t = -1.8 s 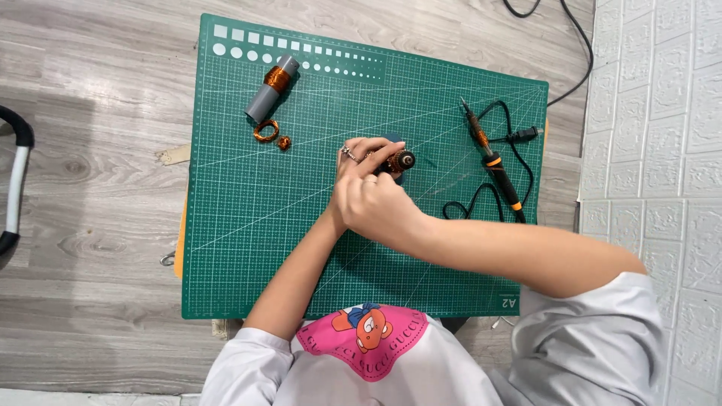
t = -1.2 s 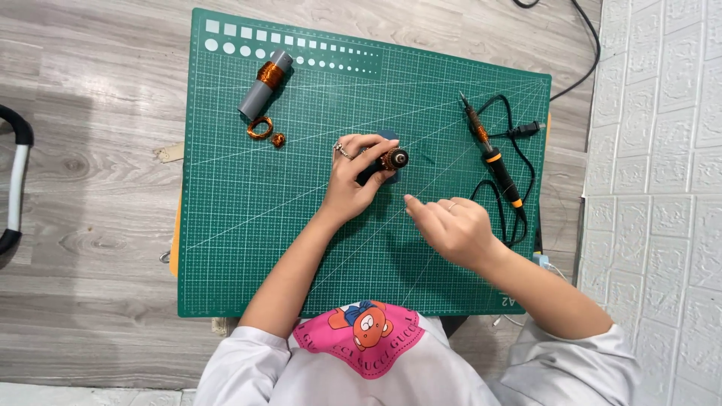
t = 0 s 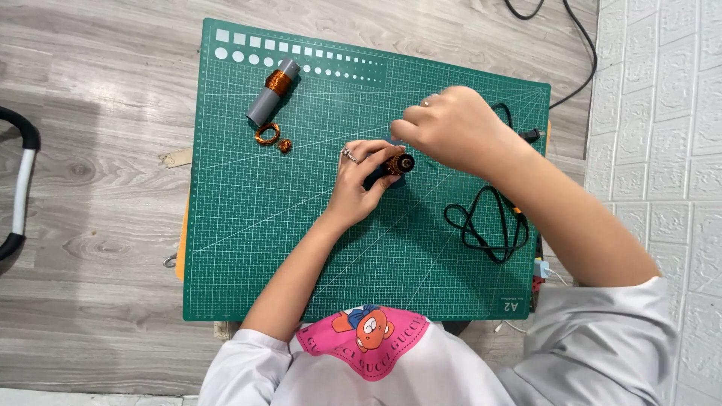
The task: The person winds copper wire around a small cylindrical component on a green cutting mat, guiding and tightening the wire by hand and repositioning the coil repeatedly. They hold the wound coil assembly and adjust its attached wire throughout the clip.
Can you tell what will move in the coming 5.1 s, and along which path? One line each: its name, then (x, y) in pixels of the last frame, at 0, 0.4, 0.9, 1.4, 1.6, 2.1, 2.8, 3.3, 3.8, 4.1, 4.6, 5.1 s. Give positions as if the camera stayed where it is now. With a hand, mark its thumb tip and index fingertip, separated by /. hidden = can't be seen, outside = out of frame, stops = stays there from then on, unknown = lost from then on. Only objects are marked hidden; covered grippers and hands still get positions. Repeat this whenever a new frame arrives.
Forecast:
thin copper wire strand: (407, 166) (399, 174) (388, 184) (412, 190) (419, 188) (423, 149) hidden hidden (395, 196) (414, 195) (433, 161) (397, 130)
left hand: (400, 174)/(403, 148) (389, 168)/(392, 164) (400, 177)/(402, 151) (398, 176)/(401, 151) (398, 175)/(402, 151) (400, 175)/(403, 151) (399, 175)/(400, 156) (394, 172)/(395, 164) (400, 177)/(401, 150) stops
right hand: (405, 113)/(414, 128) (368, 154)/(375, 166) (393, 191)/(391, 195) (426, 203)/(431, 201) (442, 198)/(445, 201) (444, 141)/(451, 148) (396, 119)/(401, 132) (362, 148)/(368, 163) (397, 222)/(387, 211) (434, 208)/(424, 209) (456, 156)/(455, 161) (408, 99)/(409, 113)

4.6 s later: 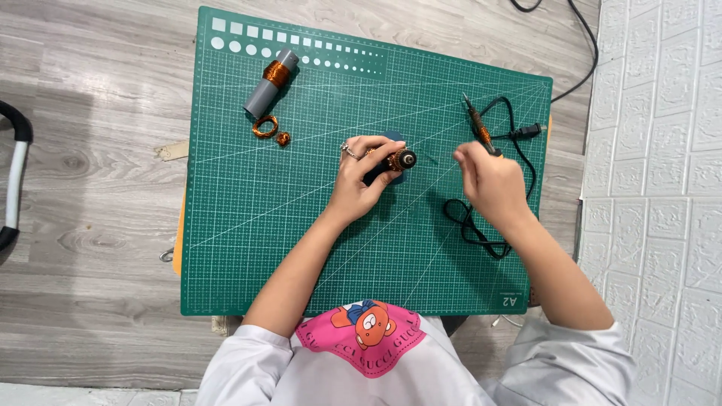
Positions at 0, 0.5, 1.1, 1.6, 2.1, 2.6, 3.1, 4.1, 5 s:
copper-wound motor armature on blue stand: (397, 161) (399, 159) (411, 156) (401, 162) (404, 166) (408, 173) (410, 177) (440, 186) (441, 179)
thin copper wire strand: (435, 156) (400, 123) (401, 156) (403, 182) (425, 180) (432, 185) (422, 207) (458, 169) (441, 195)
left hand: (401, 171)/(404, 144) (404, 170)/(406, 143) (406, 170)/(407, 146) (407, 169)/(407, 145) (411, 173)/(409, 151) (416, 180)/(409, 161) (416, 180)/(409, 164) (435, 194)/(444, 182) (435, 183)/(440, 165)
right hand: (459, 151)/(458, 155) (412, 91)/(413, 105) (368, 162)/(371, 162) (409, 185)/(416, 196) (436, 181)/(441, 187) (442, 187)/(461, 200) (432, 221)/(452, 240) (468, 159)/(490, 175) (444, 204)/(443, 204)

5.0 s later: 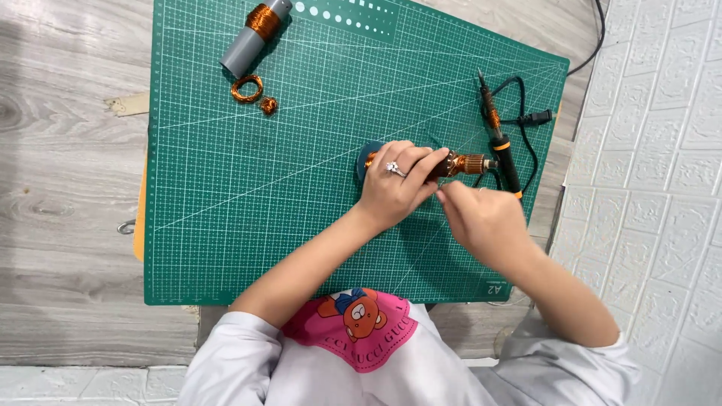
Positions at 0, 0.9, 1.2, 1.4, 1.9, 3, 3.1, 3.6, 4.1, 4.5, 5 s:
copper-wound motor armature on blue stand: (447, 165) (437, 165) (433, 171) (427, 178) (419, 187) (406, 175) (408, 184) (407, 179) (390, 157) (389, 158) (384, 160)
thin copper wire strand: (444, 183) (464, 194) (459, 183) (455, 182) (443, 177) hidden hidden hidden (416, 165) (416, 166) (411, 169)
left hand: (438, 168)/(448, 149) (431, 176)/(436, 152) (427, 183)/(431, 159) (415, 189)/(424, 167) (411, 195)/(415, 176) (399, 190)/(403, 164) (402, 199)/(407, 172) (396, 190)/(403, 167) (387, 174)/(396, 142) (384, 177)/(387, 125) (366, 194)/(382, 143)
right hand: (448, 192)/(446, 193) (480, 203)/(482, 231) (465, 185)/(472, 214) (448, 180)/(458, 205) (451, 172)/(458, 189) (440, 175)/(434, 199) (434, 173)/(434, 193) (426, 175)/(429, 188) (420, 163)/(413, 185) (420, 162)/(407, 147) (416, 166)/(406, 145)

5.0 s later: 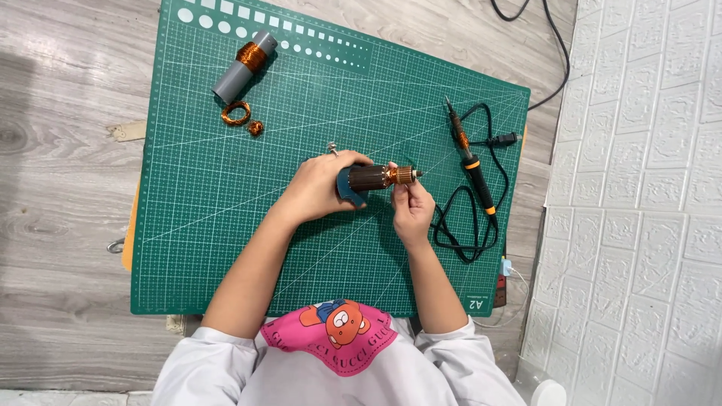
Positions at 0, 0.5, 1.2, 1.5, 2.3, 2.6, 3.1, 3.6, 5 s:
copper-wound motor armature on blue stand: (371, 177) (368, 180) (368, 180) (369, 182) (383, 188) (377, 189) (375, 191) (373, 189) (383, 196)
left hand: (355, 209)/(369, 161) (350, 203)/(365, 173) (349, 201)/(363, 174) (355, 212)/(363, 174) (377, 201)/(383, 162) (375, 226)/(382, 152) (375, 207)/(383, 179) (373, 205)/(376, 183) (392, 215)/(385, 185)
right hand: (400, 182)/(391, 163) (395, 181)/(384, 181) (397, 182)/(385, 186) (395, 183)/(387, 191) (411, 190)/(402, 177) (403, 193)/(395, 181) (402, 194)/(393, 184) (398, 192)/(388, 181) (415, 181)/(413, 185)

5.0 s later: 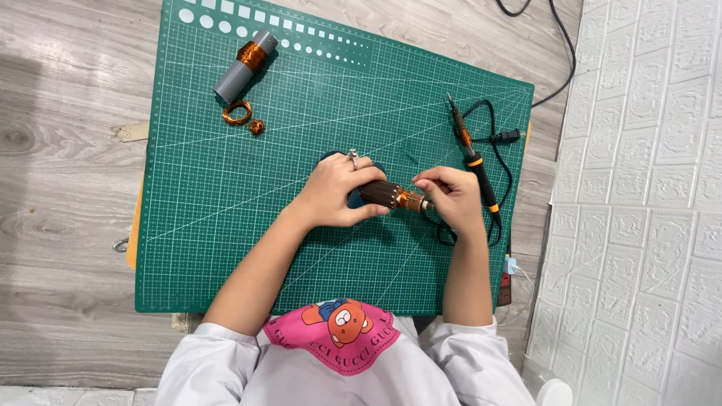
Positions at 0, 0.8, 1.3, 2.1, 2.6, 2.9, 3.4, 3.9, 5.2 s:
copper-wound motor armature on blue stand: (382, 194) (396, 202) (374, 167) (393, 197) (396, 197) (399, 199) (400, 196) (387, 184) (401, 198)
thin copper wire strand: (408, 187) (429, 191) (408, 206) (445, 168) hidden hidden hidden (432, 163) (452, 185)
left hand: (391, 213)/(384, 183) (400, 216)/(389, 188) (385, 182)/(373, 161) (399, 212)/(387, 184) (402, 210)/(389, 183) (403, 211)/(391, 186) (403, 208)/(390, 183) (395, 198)/(382, 172) (403, 209)/(390, 184)
right hand: (415, 179)/(413, 182) (439, 183)/(438, 188) (421, 232)/(418, 247) (503, 144)/(480, 136) (432, 174)/(465, 118) (420, 201)/(447, 119) (422, 199)/(441, 121) (453, 157)/(452, 131) (555, 183)/(534, 209)

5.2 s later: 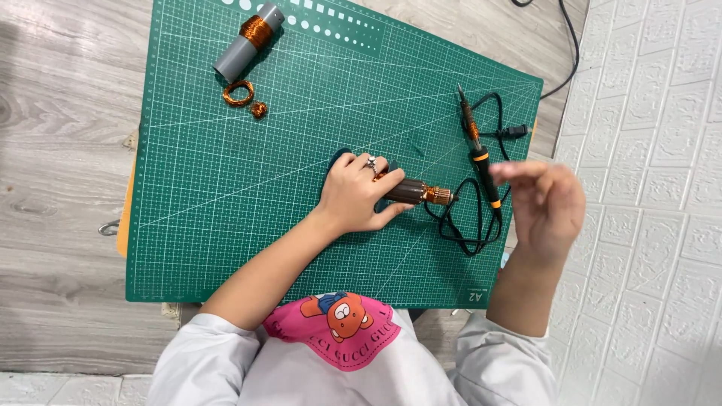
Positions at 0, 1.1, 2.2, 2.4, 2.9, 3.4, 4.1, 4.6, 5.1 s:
copper-wound motor armature on blue stand: (408, 191) (396, 175) (388, 167) (391, 172) (399, 181) (398, 176) (396, 173) (391, 166) (407, 193)
thin copper wire strand: (463, 180) hidden hidden hidden hidden (441, 182) (452, 165) (415, 202) (462, 181)
left hand: (410, 202)/(398, 176) (405, 187)/(390, 162) (399, 182)/(384, 157) (401, 185)/(387, 159) (405, 194)/(392, 168) (404, 192)/(391, 163) (404, 188)/(391, 161) (402, 181)/(387, 156) (409, 203)/(398, 176)
right hand: (571, 184)/(546, 208) (631, 236)/(619, 260) (585, 205)/(591, 223) (578, 205)/(587, 222) (502, 204)/(560, 161) (453, 190)/(446, 172) (469, 165)/(461, 164) (429, 234)/(419, 235) (512, 175)/(497, 167)

